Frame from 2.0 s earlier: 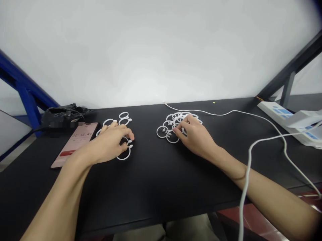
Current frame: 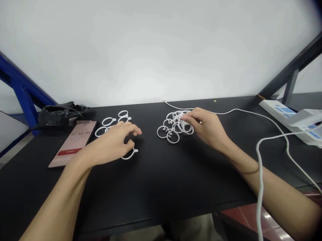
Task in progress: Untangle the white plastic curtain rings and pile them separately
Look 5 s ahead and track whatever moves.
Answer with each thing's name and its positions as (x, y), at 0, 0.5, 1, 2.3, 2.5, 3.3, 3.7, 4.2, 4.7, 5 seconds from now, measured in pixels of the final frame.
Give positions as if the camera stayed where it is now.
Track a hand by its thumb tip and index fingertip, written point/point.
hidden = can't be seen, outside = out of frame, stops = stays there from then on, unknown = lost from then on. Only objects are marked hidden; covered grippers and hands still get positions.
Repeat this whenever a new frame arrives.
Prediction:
white plastic curtain ring: (128, 153) (128, 153) (159, 149) (167, 143) (167, 138) (174, 134) (173, 138) hidden hidden hidden
white plastic curtain ring: (113, 136) (113, 136) (113, 136) (113, 136) (113, 136) (118, 135) (142, 129) (160, 154) (164, 148) (165, 147)
left hand: (132, 141)/(141, 135) (133, 146)/(133, 144) (158, 142)/(154, 144) (166, 135)/(160, 149) (158, 130)/(156, 144) (119, 128)/(121, 132) (140, 125)/(139, 125) (164, 147)/(157, 156) (163, 140)/(159, 151) (161, 136)/(158, 150)
right hand: (182, 117)/(181, 121) (176, 122)/(178, 123) (160, 149)/(163, 147) (168, 149)/(173, 147) (173, 142)/(177, 142) (175, 122)/(177, 120) (173, 124)/(173, 121) (164, 151)/(166, 151) (170, 148)/(173, 150) (170, 147)/(173, 148)

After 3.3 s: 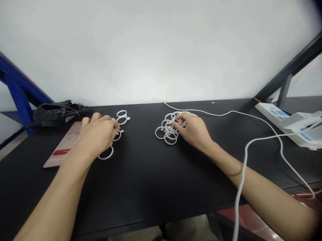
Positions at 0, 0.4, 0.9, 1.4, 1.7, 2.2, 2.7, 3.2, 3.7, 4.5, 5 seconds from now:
white plastic curtain ring: (115, 135) (139, 129) (157, 154) (162, 148) (163, 147) (164, 160) (186, 125) hidden hidden hidden hidden
white plastic curtain ring: (122, 120) (122, 120) (122, 120) (122, 120) (122, 120) (122, 120) (122, 120) (130, 119) (163, 132) (172, 139) (187, 120)
left hand: (116, 128)/(119, 132) (138, 125)/(137, 126) (162, 147)/(154, 156) (160, 140)/(156, 152) (158, 136)/(155, 150) (165, 158)/(155, 168) (132, 119)/(129, 115) (133, 122)/(132, 125) (164, 138)/(164, 146) (147, 131)/(152, 128) (126, 124)/(125, 123)
right hand: (173, 123)/(175, 120) (171, 125)/(171, 121) (161, 152)/(164, 152) (167, 149)/(170, 150) (167, 147)/(170, 148) (166, 169)/(169, 168) (181, 123)/(179, 123) (178, 130)/(176, 129) (166, 148)/(163, 136) (182, 151)/(176, 153) (191, 126)/(185, 125)

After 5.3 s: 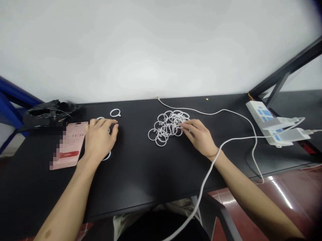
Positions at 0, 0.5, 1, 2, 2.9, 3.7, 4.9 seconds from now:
white plastic curtain ring: (115, 112) (115, 113) (156, 163) (174, 142) stops
white plastic curtain ring: (105, 153) (105, 153) (105, 153) (105, 153) (123, 150) (151, 163) (162, 174)
left hand: (117, 126)/(118, 124) (117, 121)/(115, 115) (154, 166)/(155, 171) (116, 156)/(112, 146) (121, 157)/(120, 157) (151, 162)/(155, 172) (149, 166)/(158, 160)
right hand: (184, 130)/(178, 125) (185, 131)/(181, 128) (161, 172)/(159, 167) (176, 147)/(173, 146) (177, 144)/(174, 140) (176, 150)/(172, 146) (171, 179)/(169, 180)

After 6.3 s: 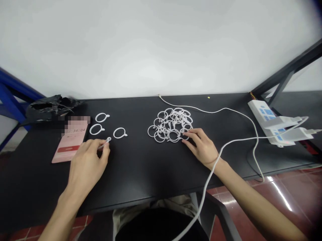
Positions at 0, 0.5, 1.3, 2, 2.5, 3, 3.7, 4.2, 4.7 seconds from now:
white plastic curtain ring: (105, 143) (122, 141) (154, 150) (158, 169) (176, 133) hidden hidden hidden hidden
white plastic curtain ring: (119, 133) (119, 133) (119, 133) (119, 133) (120, 134) (120, 134) (154, 144) (143, 163) (148, 152)
left hand: (107, 145)/(106, 145) (122, 145)/(122, 145) (155, 145)/(151, 157) (153, 166)/(149, 178) (123, 127)/(130, 119) (120, 128)/(119, 131) (149, 140)/(144, 142) (156, 160)/(154, 157) (154, 146)/(152, 147)
right hand: (184, 140)/(184, 134) (184, 142)/(186, 134) (154, 156)/(157, 157) (164, 176)/(169, 175) (180, 140)/(176, 138) (182, 134)/(177, 129) (162, 155)/(159, 146) (161, 155)/(163, 161) (149, 161)/(150, 157)

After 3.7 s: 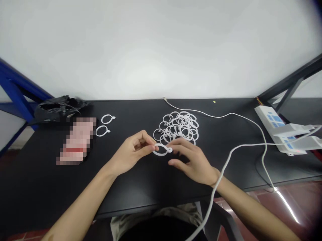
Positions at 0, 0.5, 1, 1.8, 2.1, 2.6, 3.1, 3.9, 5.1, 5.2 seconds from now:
white plastic curtain ring: (162, 149) (150, 169) (155, 157) (165, 181) (161, 181) (176, 136) hidden hidden hidden hidden
white plastic curtain ring: (107, 118) (107, 118) (107, 118) (107, 118) (107, 118) (112, 119) (117, 120) (161, 173) hidden hidden
white plastic curtain ring: (102, 131) (102, 131) (102, 131) (102, 131) (102, 131) (102, 131) (102, 131) (102, 131) (146, 135) (156, 143)
left hand: (156, 145)/(151, 146) (164, 166)/(161, 163) (160, 151)/(158, 152) (168, 182)/(161, 191) (158, 181)/(153, 190) (118, 122)/(118, 113) (119, 122)/(119, 123) (158, 173)/(153, 185) (141, 131)/(140, 133) (150, 137)/(149, 140)
right hand: (169, 161)/(165, 151) (169, 162)/(170, 167) (156, 167)/(156, 162) (166, 187)/(170, 192) (166, 185)/(171, 192) (178, 139)/(175, 137) (183, 134)/(178, 129) (167, 184)/(170, 186) (175, 140)/(174, 133) (161, 153)/(161, 147)

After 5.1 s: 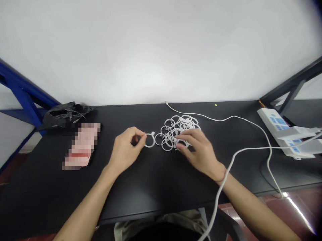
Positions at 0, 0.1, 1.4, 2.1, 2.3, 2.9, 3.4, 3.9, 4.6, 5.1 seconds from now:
white plastic curtain ring: (149, 140) (159, 147) (163, 158) (176, 134) hidden hidden hidden hidden hidden hidden
left hand: (144, 136)/(143, 138) (153, 142)/(152, 145) (157, 152)/(166, 156) (140, 131)/(145, 133) (139, 132)/(144, 131) (139, 133)/(138, 128) stops
right hand: (178, 145)/(176, 138) (165, 158)/(164, 151) (174, 160)/(173, 163) (175, 133)/(172, 129) (183, 124)/(181, 120) (200, 124)/(199, 122) (201, 124)/(199, 122) (200, 124)/(200, 122) (200, 124)/(199, 122) (202, 122)/(201, 120)

